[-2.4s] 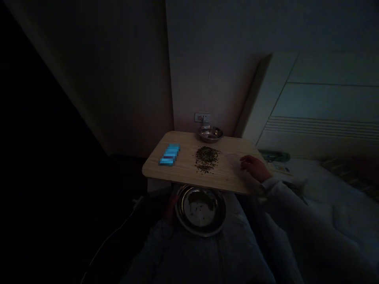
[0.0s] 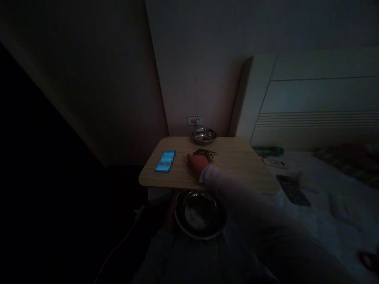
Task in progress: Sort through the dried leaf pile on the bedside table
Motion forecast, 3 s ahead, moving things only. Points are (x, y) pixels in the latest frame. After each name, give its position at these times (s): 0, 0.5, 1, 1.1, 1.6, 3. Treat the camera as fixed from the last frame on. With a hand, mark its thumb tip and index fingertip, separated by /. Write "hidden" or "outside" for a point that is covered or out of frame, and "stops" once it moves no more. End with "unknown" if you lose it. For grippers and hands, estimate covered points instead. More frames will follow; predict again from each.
right hand: (189, 161)/(188, 160) (196, 156)/(196, 156) (211, 154)/(212, 155) (210, 156)/(210, 157) (208, 159)/(208, 159) (226, 163)/(226, 165)

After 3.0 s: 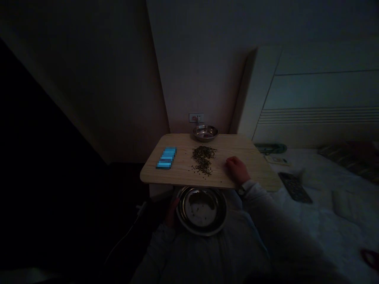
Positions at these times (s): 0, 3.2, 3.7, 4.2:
right hand: (227, 160)/(227, 162) (217, 165)/(216, 167) stops

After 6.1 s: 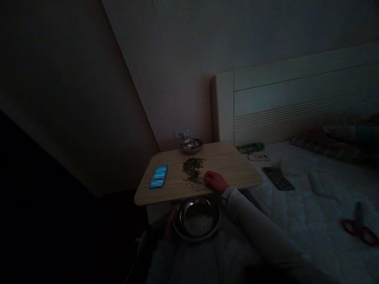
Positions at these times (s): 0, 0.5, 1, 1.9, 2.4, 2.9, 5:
clear plastic scraper: (198, 181) (198, 182) (199, 181) (195, 176) (194, 179) (193, 181) (185, 181)
right hand: (205, 179)/(205, 181) (205, 181)/(203, 183) (205, 178)/(205, 180) (200, 176)/(200, 178) (200, 178)/(199, 180) (198, 180)/(198, 181) (192, 179)/(190, 175)

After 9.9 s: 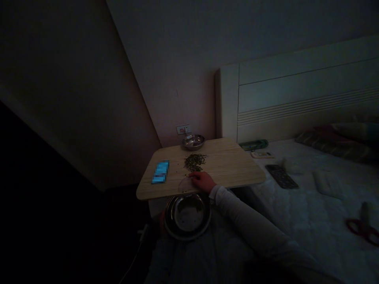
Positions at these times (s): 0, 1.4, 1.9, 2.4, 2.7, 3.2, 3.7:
large steel bowl: (188, 216) (187, 216) (196, 215) (210, 210) stops
clear plastic scraper: (185, 185) (187, 186) (203, 165) (211, 167) (209, 168) (210, 169) (209, 172)
left hand: (164, 209)/(166, 213) (164, 207)/(167, 211) (171, 206)/(173, 207) (195, 215)/(194, 216) unknown
right hand: (192, 180)/(188, 178) (192, 181)/(188, 179) (208, 164)/(205, 162) (217, 165)/(213, 164) (216, 166)/(212, 164) (216, 166)/(212, 165) (216, 167)/(212, 167)

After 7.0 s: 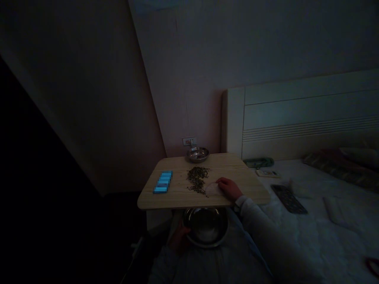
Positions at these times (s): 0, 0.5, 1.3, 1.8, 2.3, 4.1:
clear plastic scraper: (212, 189) (212, 190) (211, 190) (210, 191) (210, 193) (210, 198)
right hand: (219, 184)/(215, 185) (219, 185)/(215, 185) (218, 185)/(215, 186) (218, 189)/(214, 188) (216, 190)/(213, 190) (216, 193)/(214, 194)

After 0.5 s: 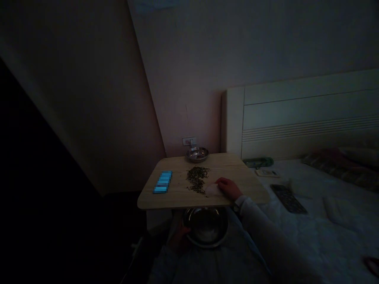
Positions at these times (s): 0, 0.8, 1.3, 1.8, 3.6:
clear plastic scraper: (211, 189) (211, 189) (210, 191) (210, 193) (210, 198)
right hand: (218, 184)/(214, 185) (218, 185)/(214, 186) (217, 189)/(213, 188) (216, 190)/(213, 189) (215, 193)/(214, 194)

